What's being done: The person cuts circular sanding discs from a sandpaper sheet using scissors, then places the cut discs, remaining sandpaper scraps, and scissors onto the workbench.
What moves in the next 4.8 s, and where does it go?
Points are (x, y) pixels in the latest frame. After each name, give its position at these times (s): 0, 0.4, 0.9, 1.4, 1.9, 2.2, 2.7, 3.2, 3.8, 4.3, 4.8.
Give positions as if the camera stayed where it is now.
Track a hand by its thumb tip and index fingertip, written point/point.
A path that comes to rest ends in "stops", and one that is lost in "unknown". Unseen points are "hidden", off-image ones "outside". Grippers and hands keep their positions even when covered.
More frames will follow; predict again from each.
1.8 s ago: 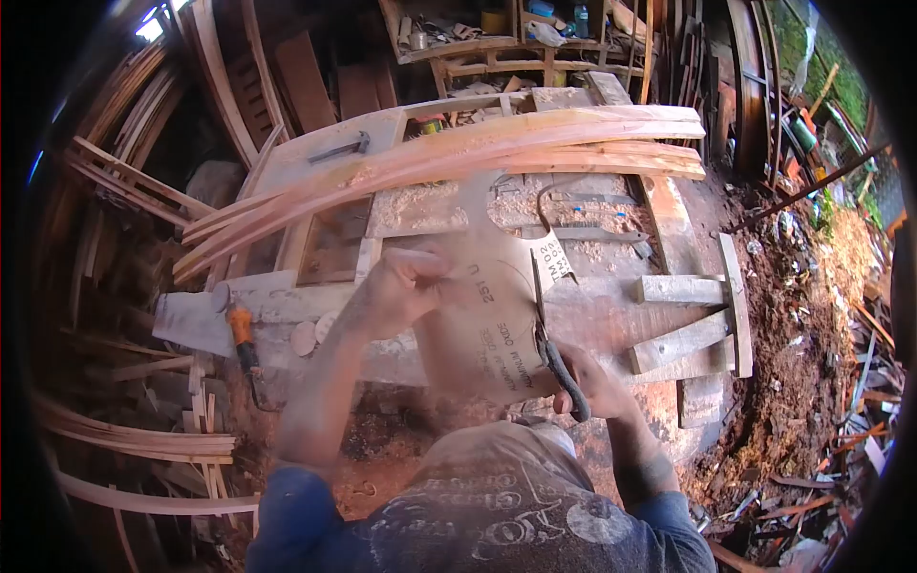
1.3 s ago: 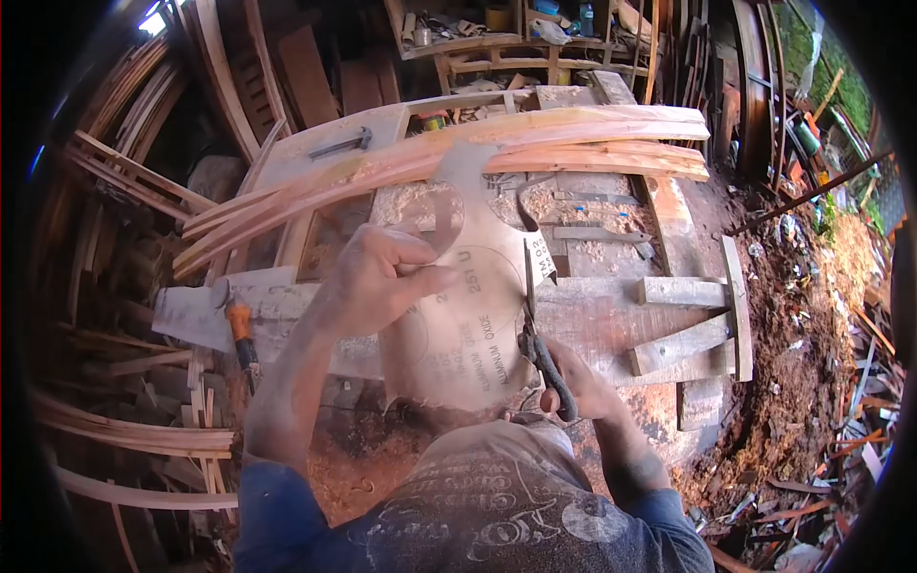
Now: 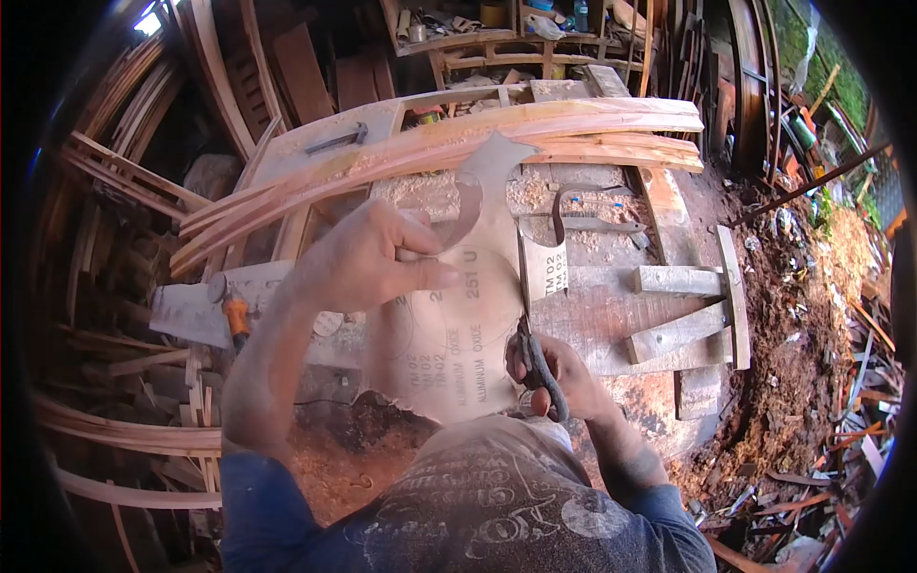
black-handled scissors: (526, 332) (529, 334) (525, 337) (525, 334) (521, 336) (518, 327) (514, 297) (520, 318) (504, 314) stops
large printed sandpaper sheet: (444, 329) (433, 337) (425, 339) (417, 336) (403, 342) (439, 299) (467, 259) (473, 259) (418, 264) (418, 260) (407, 269)
star-shaped sandpaper scrap: (496, 169) (517, 179) (535, 189) (554, 199) (563, 224) (551, 221) (547, 209) (602, 246) (561, 235) (577, 238) (574, 239)
left hand: (446, 283)/(436, 271) (452, 288)/(427, 276) (452, 284)/(434, 275) (451, 290)/(443, 273) (448, 300)/(438, 283) (445, 220)/(440, 205) (475, 330)/(503, 344) (416, 283)/(452, 270) (447, 304)/(450, 281) (442, 288)/(452, 269) (453, 295)/(478, 286)
right hand: (523, 409)/(516, 369) (520, 417)/(514, 362) (514, 406)/(513, 367) (534, 409)/(518, 376) (526, 411)/(520, 377) (521, 390)/(519, 375) (522, 354)/(513, 349) (522, 393)/(503, 364) (515, 383)/(495, 365) (513, 385)/(488, 349) (517, 388)/(498, 363)

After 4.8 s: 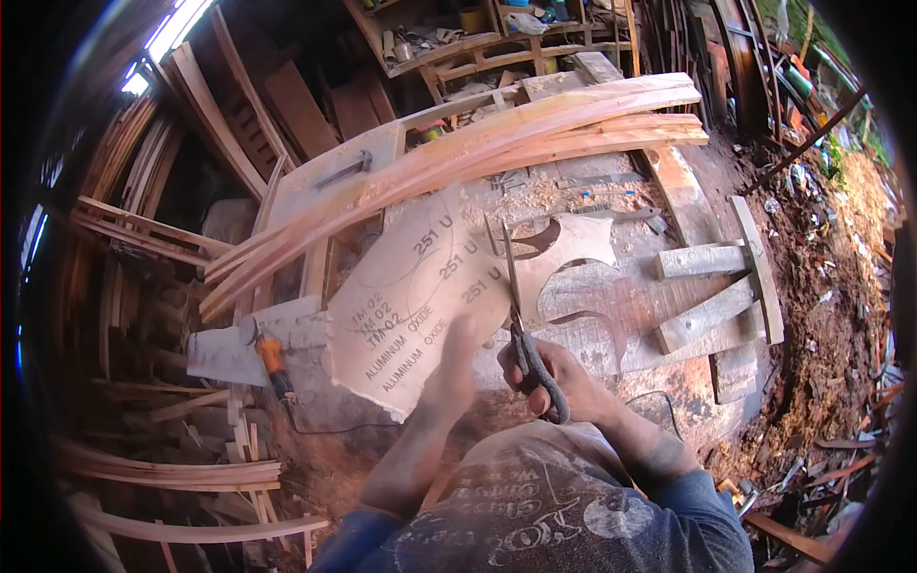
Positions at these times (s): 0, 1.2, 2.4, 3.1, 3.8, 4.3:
black-handled scissors: (517, 329) (529, 340) (531, 357) (532, 327) (536, 313) (535, 308)
large printed sandpaper sheet: (415, 298) (421, 294) (431, 294) (438, 266) (439, 245) (440, 245)
star-shaped sandpaper scrap: (579, 242) (598, 288) (573, 293) (556, 269) (594, 310) (594, 310)
left hand: (462, 319)/(489, 304) (465, 343)/(479, 319) (457, 360)/(459, 328) (460, 326)/(467, 308) (458, 303)/(471, 290) (465, 304)/(473, 283)
right hand: (532, 404)/(518, 377) (550, 421)/(527, 383) (535, 442)/(521, 400) (540, 396)/(527, 373) (542, 387)/(531, 352) (537, 387)/(531, 344)

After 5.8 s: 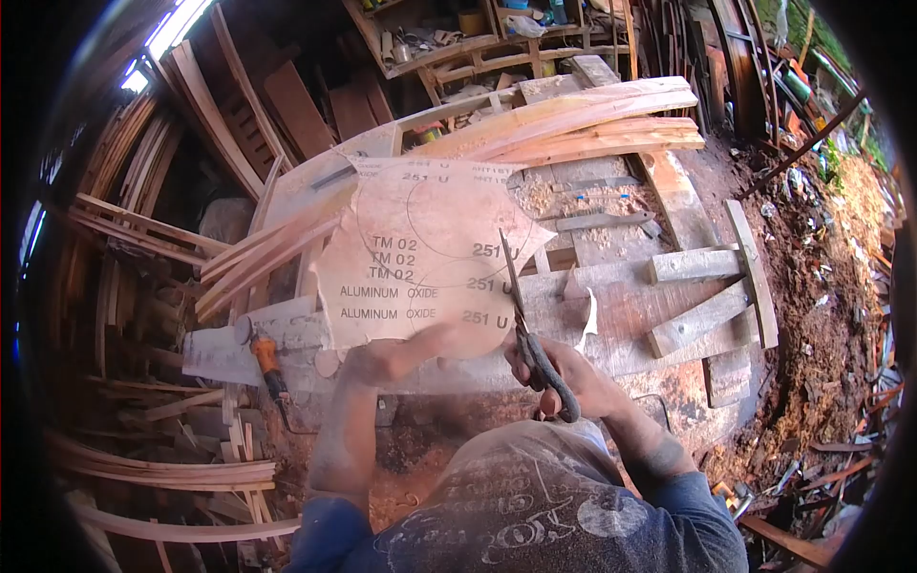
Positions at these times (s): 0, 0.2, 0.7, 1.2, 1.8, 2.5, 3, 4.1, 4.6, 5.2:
black-handled scissors: (521, 329) (522, 335) (522, 343) (520, 349) (515, 344) (512, 348) (508, 352) stops
large printed sandpaper sheet: (424, 255) (426, 263) (425, 269) (421, 270) (423, 268) (428, 273) (433, 277) (458, 264) (468, 276) (467, 261)
left hand: (443, 337)/(452, 318) (439, 344)/(444, 308) (441, 353)/(445, 311) (440, 358)/(442, 317) (436, 354)/(442, 323) (431, 359)/(447, 349) (422, 356)/(440, 328) (450, 320)/(453, 307) (446, 329)/(450, 313) (435, 312)/(437, 290)
right hand: (536, 413)/(522, 370) (534, 419)/(520, 370) (532, 423)/(529, 390) (536, 427)/(528, 389) (526, 426)/(524, 390) (533, 431)/(524, 392) (527, 434)/(525, 399) (514, 417)/(513, 392) (506, 418)/(516, 399) (502, 425)/(504, 395)

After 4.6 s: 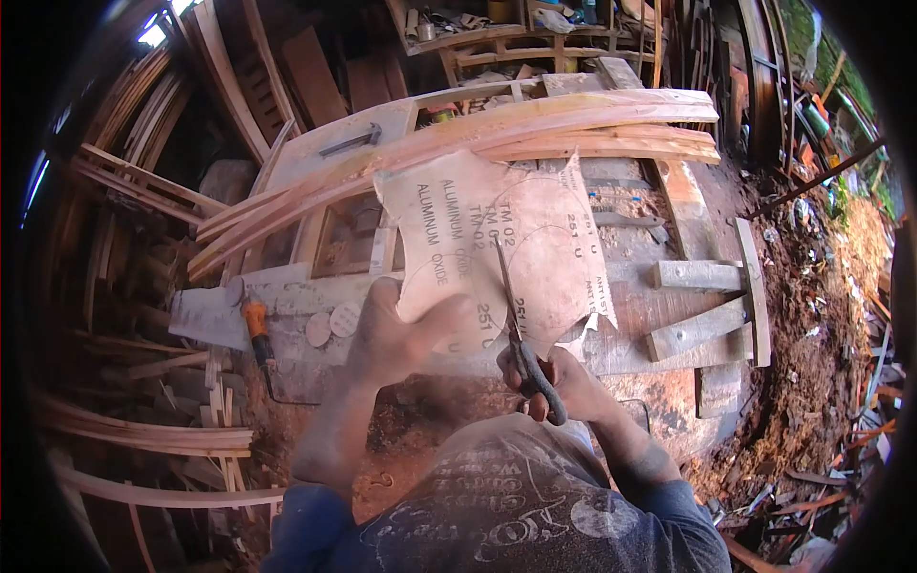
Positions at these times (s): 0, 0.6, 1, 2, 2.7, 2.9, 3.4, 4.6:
large printed sandpaper sheet: (490, 251) (492, 235) (475, 238) (515, 254) (528, 253) (529, 252) (529, 251) (525, 274)
left hand: (462, 303)/(467, 288) (453, 284)/(456, 262) (437, 293)/(439, 271) (454, 310)/(435, 289) (443, 306)/(432, 279) (442, 303)/(430, 276) (446, 310)/(434, 281) (460, 334)/(460, 306)
right hand: (510, 403)/(520, 384) (507, 409)/(508, 379) (519, 433)/(498, 384) (506, 398)/(508, 387) (508, 397)/(511, 380) (503, 393)/(502, 378) (508, 391)/(499, 360) (520, 389)/(513, 365)

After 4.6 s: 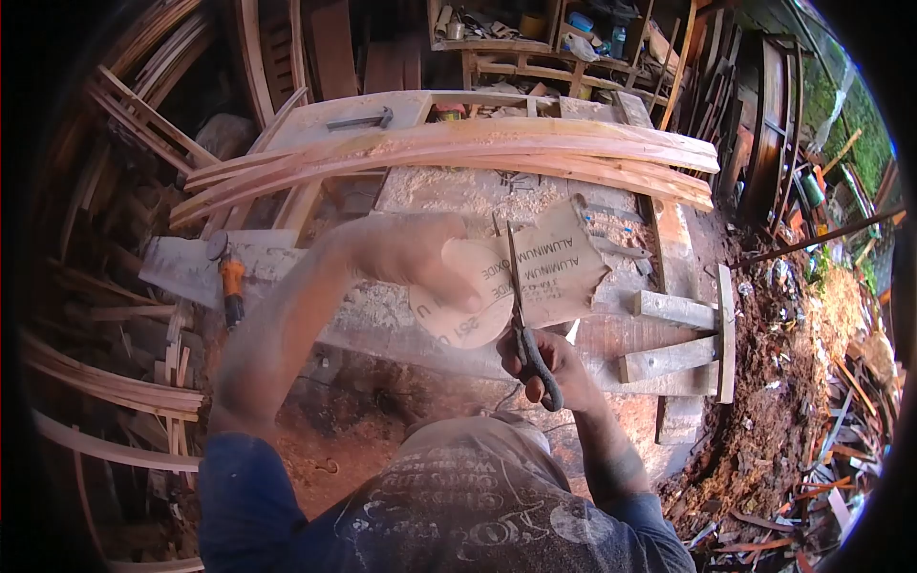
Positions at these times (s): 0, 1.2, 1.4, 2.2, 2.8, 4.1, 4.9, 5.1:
black-handled scissors: (519, 321) (536, 308) (536, 308) (536, 313) (532, 313) (533, 306) (530, 312) (534, 314)
large printed sandpaper sheet: (547, 269) (575, 277) (575, 274) (573, 295) (570, 309) (563, 317) (560, 322) (563, 329)
freshly cut sandpaper disc: (463, 295) (494, 263) (495, 264) (492, 281) (486, 284) (492, 269) (489, 279) (492, 286)
left hand: (482, 313)/(475, 291) (504, 259)/(508, 255) (508, 263)/(510, 258) (500, 280)/(501, 276) (492, 288)/(496, 277) (487, 271)/(494, 261) (505, 278)/(503, 279) (505, 286)/(503, 283)
right hand: (514, 382)/(507, 359) (515, 363)/(512, 342) (514, 365)/(512, 346) (534, 384)/(520, 354) (530, 383)/(517, 357) (515, 371)/(512, 349) (517, 374)/(511, 354) (530, 376)/(517, 357)

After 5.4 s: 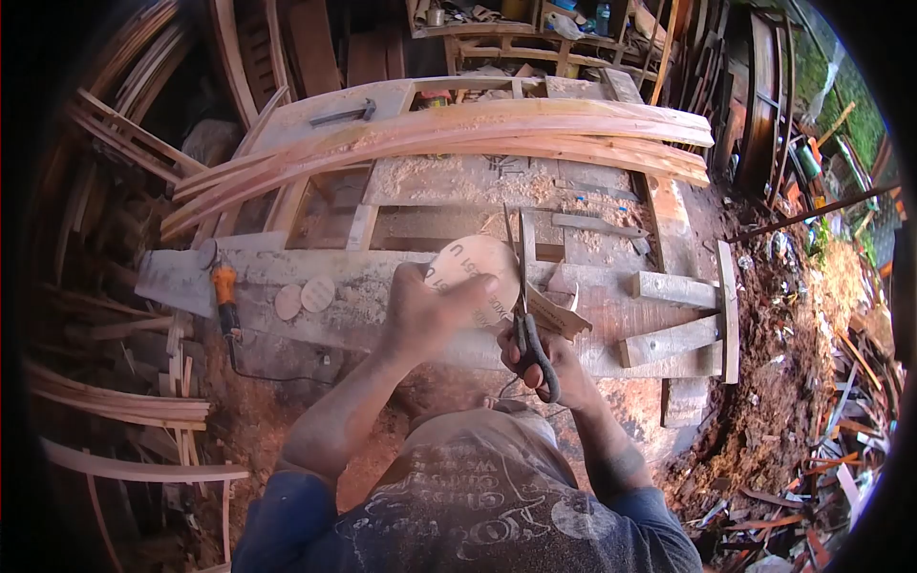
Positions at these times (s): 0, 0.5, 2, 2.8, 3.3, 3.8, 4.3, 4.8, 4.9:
black-handled scissors: (523, 307) (527, 306) (496, 264) (429, 316) (445, 295) (485, 235) (443, 238) hidden hidden
large printed sandpaper sheet: (557, 314) (560, 306) (505, 269) stops
freshly cut sandpaper disc: (474, 281) (478, 282) (307, 291) (316, 300) (288, 301) hidden hidden hidden hidden
left hand: (491, 284)/(489, 275) (495, 287)/(492, 280) (317, 295)/(309, 281) (311, 298)/(309, 280) (290, 302)/(281, 273) (299, 312)/(292, 278) (303, 306)/(297, 278) (298, 294)/(294, 272) (295, 292)/(290, 272)
right hand: (526, 373)/(512, 358) (538, 372)/(516, 354) (499, 300)/(485, 305) (407, 338)/(429, 358) (423, 312)/(440, 334) (481, 246)/(495, 252) (448, 246)/(449, 239) (521, 270)/(552, 248) (530, 280)/(559, 258)

